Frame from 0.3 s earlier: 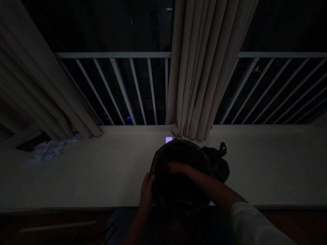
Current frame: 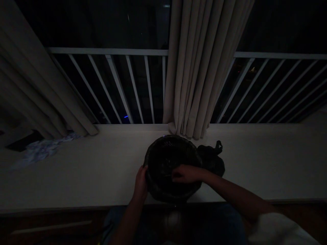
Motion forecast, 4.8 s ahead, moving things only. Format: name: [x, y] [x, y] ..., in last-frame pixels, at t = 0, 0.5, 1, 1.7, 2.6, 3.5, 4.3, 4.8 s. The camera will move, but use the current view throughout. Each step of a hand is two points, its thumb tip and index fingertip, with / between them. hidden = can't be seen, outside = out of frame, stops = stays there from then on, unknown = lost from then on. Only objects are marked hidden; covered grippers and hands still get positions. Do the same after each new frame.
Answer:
left hand: [148, 165]/[150, 164] [146, 164]/[148, 163] [139, 163]/[142, 168] [178, 197]/[174, 189] [168, 207]/[169, 186] [192, 190]/[187, 185] [194, 196]/[186, 178] [186, 180]/[180, 167]
right hand: [173, 181]/[171, 180] [179, 200]/[176, 192] [179, 200]/[179, 192] [185, 197]/[184, 185] [183, 210]/[174, 184] [198, 172]/[193, 169] [197, 165]/[190, 164] [189, 149]/[189, 144]

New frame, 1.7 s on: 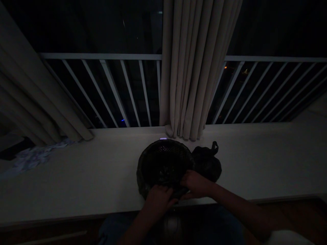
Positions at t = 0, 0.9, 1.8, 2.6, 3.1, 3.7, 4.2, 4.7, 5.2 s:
left hand: [175, 201]/[172, 193] [165, 212]/[166, 190] [189, 193]/[184, 189] [191, 199]/[183, 181] [182, 183]/[176, 170] [138, 161]/[142, 160] [138, 161]/[142, 162] [136, 158]/[139, 159] [140, 157]/[141, 157]
right hand: [182, 200]/[182, 188] [180, 214]/[170, 188] [195, 174]/[189, 172] [193, 167]/[187, 167] [186, 152]/[185, 147] [191, 155]/[190, 157] [193, 157]/[192, 157] [193, 148]/[191, 149] [187, 152]/[185, 152]

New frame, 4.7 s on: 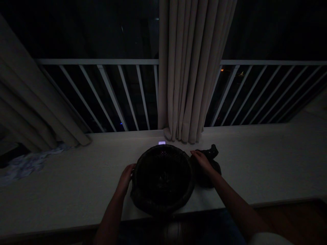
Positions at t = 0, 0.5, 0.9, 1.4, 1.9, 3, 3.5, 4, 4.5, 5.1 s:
round trash bin with black liner: [163, 179] [163, 179] [163, 180] [164, 181] [170, 184] [171, 186] stops
left hand: [134, 164]/[137, 165] [137, 163]/[139, 162] [142, 155]/[141, 152] [146, 156]/[147, 155] [150, 156]/[150, 157] [143, 161]/[146, 160] [141, 171]/[144, 172] [143, 169]/[142, 166] [144, 171]/[143, 167] [137, 181]/[138, 178]
right hand: [192, 153]/[190, 153] [186, 156]/[184, 156] [181, 151]/[181, 150] [181, 154]/[180, 153] [179, 154]/[179, 148] [167, 151]/[165, 146] [158, 155]/[154, 154] [150, 163]/[145, 161] [150, 164]/[145, 161] [145, 171]/[140, 169]

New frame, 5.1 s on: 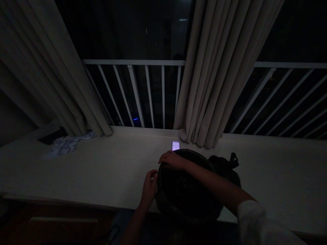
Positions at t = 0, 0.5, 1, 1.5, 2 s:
left hand: [156, 174]/[157, 172] [159, 178]/[164, 177] [152, 175]/[156, 175] [158, 173]/[163, 173] [158, 172]/[163, 173]
right hand: [164, 166]/[159, 164] [157, 195]/[165, 190] [159, 199]/[166, 192] [165, 198]/[165, 195] [162, 199]/[166, 196]

